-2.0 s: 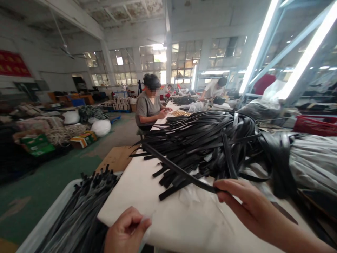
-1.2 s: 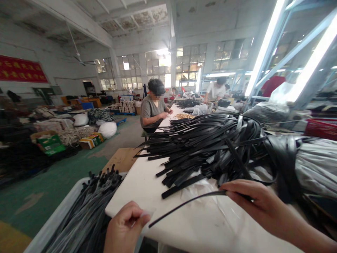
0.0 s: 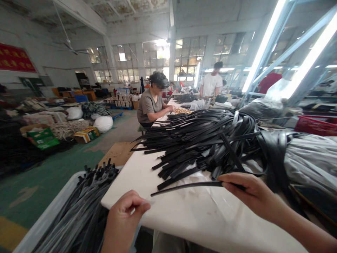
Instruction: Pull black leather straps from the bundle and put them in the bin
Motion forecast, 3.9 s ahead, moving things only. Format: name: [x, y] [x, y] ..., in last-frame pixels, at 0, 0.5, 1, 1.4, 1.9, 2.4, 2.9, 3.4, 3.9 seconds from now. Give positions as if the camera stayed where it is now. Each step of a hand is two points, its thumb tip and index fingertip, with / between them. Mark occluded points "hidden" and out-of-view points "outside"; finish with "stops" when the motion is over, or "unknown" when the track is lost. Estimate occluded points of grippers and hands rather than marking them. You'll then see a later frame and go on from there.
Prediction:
black leather strap: [219, 184] [222, 189] [226, 203] [192, 236] [178, 230] [153, 223] [130, 235] outside [40, 207]
clear plastic sleeve: [141, 219] [151, 211] [161, 252] outside outside [141, 250] [126, 250] outside [35, 219]
left hand: [148, 202]/[143, 212] [154, 208]/[152, 217] [169, 229]/[166, 245] [186, 227]/[180, 243] [171, 218]/[169, 232] [160, 207]/[159, 215] [147, 202]/[146, 209] [83, 220]/[80, 224] [66, 162]/[59, 169]
right hand: [224, 183]/[216, 183] [228, 188]/[219, 190] [228, 197]/[231, 203] [195, 227]/[193, 217] [188, 223]/[197, 213] [188, 194]/[196, 195] [171, 184]/[181, 188] [135, 190]/[140, 182] [220, 218]/[217, 211]

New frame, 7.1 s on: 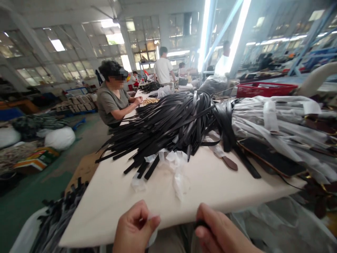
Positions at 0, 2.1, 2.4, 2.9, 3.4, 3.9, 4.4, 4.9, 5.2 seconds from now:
black leather strap: [201, 226] outside outside outside outside outside outside [133, 239] [133, 246]
clear plastic sleeve: [153, 233] outside outside outside outside outside outside outside outside
left hand: [156, 218]/[142, 238] outside outside outside/[158, 235] outside/[146, 251] outside/[138, 240] [118, 248]/[128, 230] [123, 235]/[133, 214] [132, 239]/[138, 221]
right hand: [193, 233]/[194, 236] outside [200, 252]/outside outside outside outside outside outside outside

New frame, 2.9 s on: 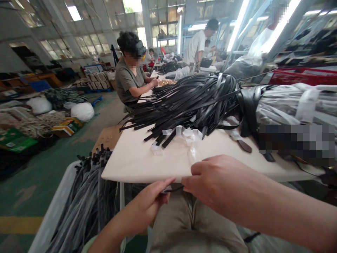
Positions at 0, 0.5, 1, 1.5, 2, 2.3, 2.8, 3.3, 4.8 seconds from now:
black leather strap: [178, 188] [162, 186] [169, 191] [173, 190] [157, 175] [157, 179] [95, 225] hidden hidden
clear plastic sleeve: [165, 191] [138, 235] [131, 233] [135, 219] [144, 201] [138, 211] [105, 225] hidden hidden
left hand: [166, 197]/[173, 179] [158, 189]/[165, 185] [152, 186]/[157, 181] [144, 181]/[150, 174] [147, 174]/[154, 164] [154, 177]/[158, 168] [114, 188]/[116, 182] unknown
right hand: [198, 191]/[199, 197] [159, 194]/[157, 180] [169, 198]/[176, 202] [183, 192]/[194, 200] [174, 183]/[182, 192] [161, 182]/[168, 192] [161, 168]/[164, 172] [207, 169]/[204, 169] [295, 205]/[282, 207]

